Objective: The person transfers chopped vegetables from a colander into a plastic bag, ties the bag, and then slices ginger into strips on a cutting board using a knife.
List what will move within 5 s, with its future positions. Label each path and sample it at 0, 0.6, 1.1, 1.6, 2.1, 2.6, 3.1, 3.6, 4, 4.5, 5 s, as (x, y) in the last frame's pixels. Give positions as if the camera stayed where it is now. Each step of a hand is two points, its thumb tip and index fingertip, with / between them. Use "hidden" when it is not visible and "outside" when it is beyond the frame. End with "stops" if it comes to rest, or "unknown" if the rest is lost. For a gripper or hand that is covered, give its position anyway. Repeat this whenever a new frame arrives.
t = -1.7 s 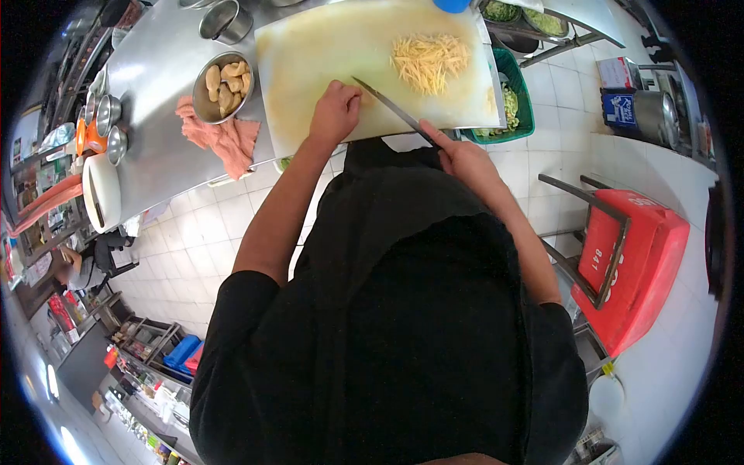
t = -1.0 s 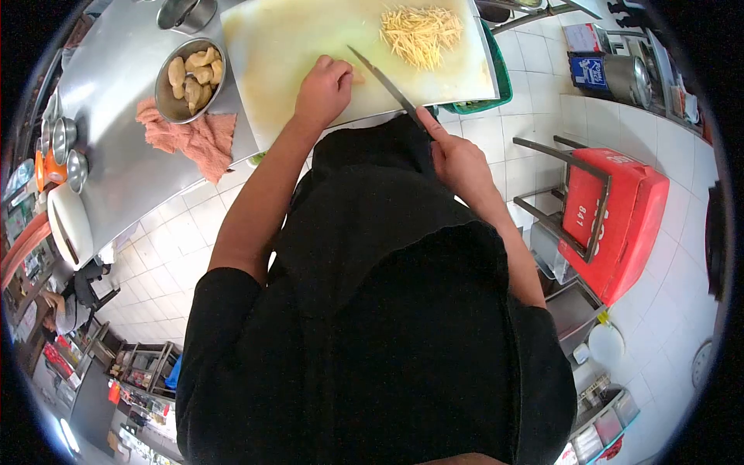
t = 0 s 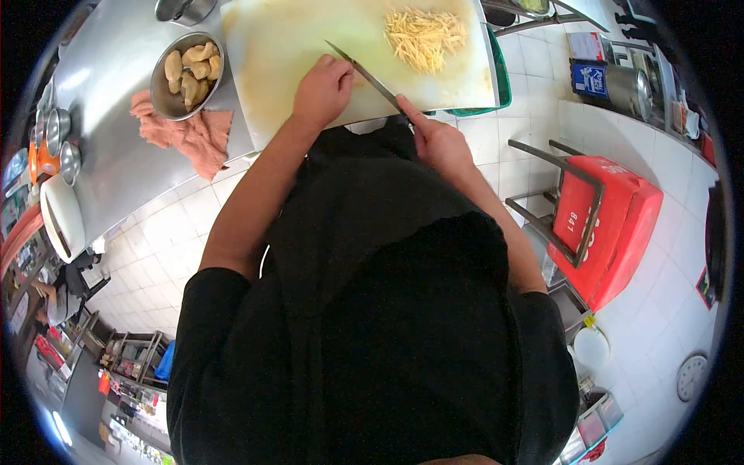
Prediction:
large kitchen knife: (372, 80) (370, 80) (371, 80) (375, 83) (379, 88) (385, 94) (387, 98) (374, 88) stops
right hand: (421, 134)/(400, 96) (419, 129)/(398, 96) (422, 132)/(401, 95) (427, 134)/(403, 96) (435, 142)/(408, 102) (442, 152)/(416, 111) (441, 155)/(415, 115) (429, 143)/(404, 105) (427, 139)/(401, 103) (436, 151)/(404, 103) (433, 141)/(401, 98)

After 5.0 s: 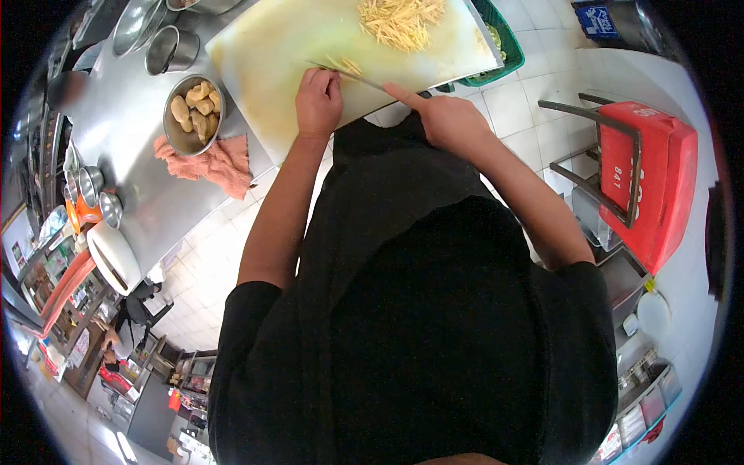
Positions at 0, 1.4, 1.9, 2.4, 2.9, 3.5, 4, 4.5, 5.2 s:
right hand: (435, 118)/(389, 83) (432, 124)/(388, 88) (430, 124)/(384, 84) (427, 120)/(383, 85) (433, 123)/(385, 86) (427, 122)/(383, 86) (429, 126)/(382, 89) (425, 126)/(380, 90) (416, 120)/(378, 87)

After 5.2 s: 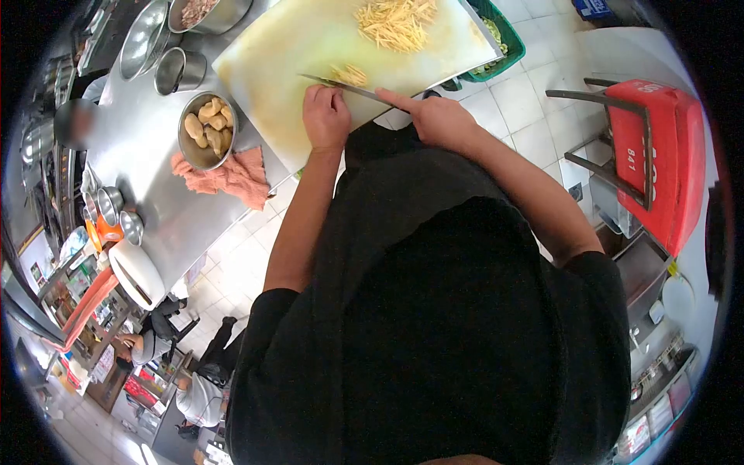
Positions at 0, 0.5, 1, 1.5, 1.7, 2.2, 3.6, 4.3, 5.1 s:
large kitchen knife: (352, 90) (363, 94) (413, 21) (429, 16) (430, 19) (507, 21) (334, 109) (318, 103) (309, 108)
pink cloth: (229, 177) (229, 177) (229, 177) (229, 177) (229, 177) (229, 177) (210, 178) stops
left hand: (337, 92)/(338, 91) (312, 111)/(311, 102) (315, 113)/(311, 102) (359, 96)/(355, 65) (408, 66)/(416, 26) (392, 29)/outside (256, 162)/(245, 155) (239, 178)/(231, 174) (246, 173)/(240, 168)
right hand: (423, 118)/(382, 88) (424, 120)/(388, 94) (471, 65)/(442, 28) (501, 65)/(485, 7) (506, 62)/(483, 3) (579, 79)/(569, 20) (388, 131)/(371, 109) (375, 132)/(356, 108) (356, 130)/(343, 105)

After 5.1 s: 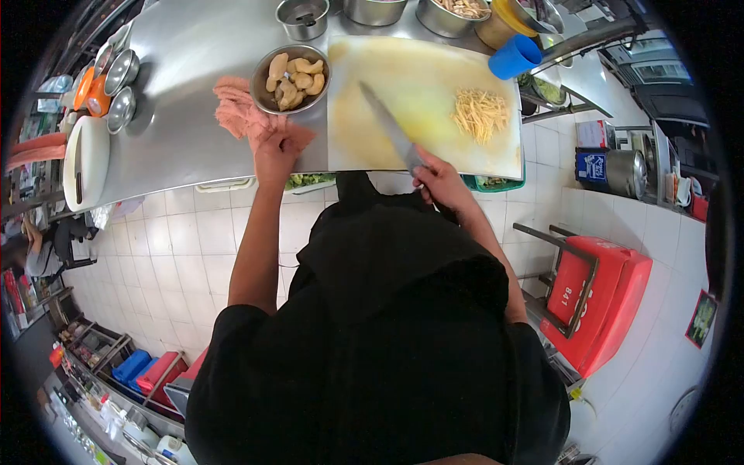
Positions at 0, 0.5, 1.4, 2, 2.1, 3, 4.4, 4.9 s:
large kitchen knife: (393, 130) (462, 128) (398, 156) (391, 154) (387, 155) (397, 164) (445, 133) (449, 131)
peeled ginger piece: hidden hidden hidden hidden hidden hidden (298, 67) (325, 78)
left hand: (289, 141)/(287, 134) (305, 134)/(305, 128) (336, 132)/(338, 109) (335, 139)/(330, 116) (334, 138)/(326, 117) (291, 126)/(302, 120) (304, 89)/(305, 73) (351, 92)/(346, 85)
right hand: (418, 171)/(416, 147) (462, 169)/(470, 147) (432, 206)/(426, 178) (428, 205)/(423, 179) (426, 206)/(420, 179) (435, 207)/(427, 184) (452, 180)/(454, 162) (455, 178)/(455, 164)

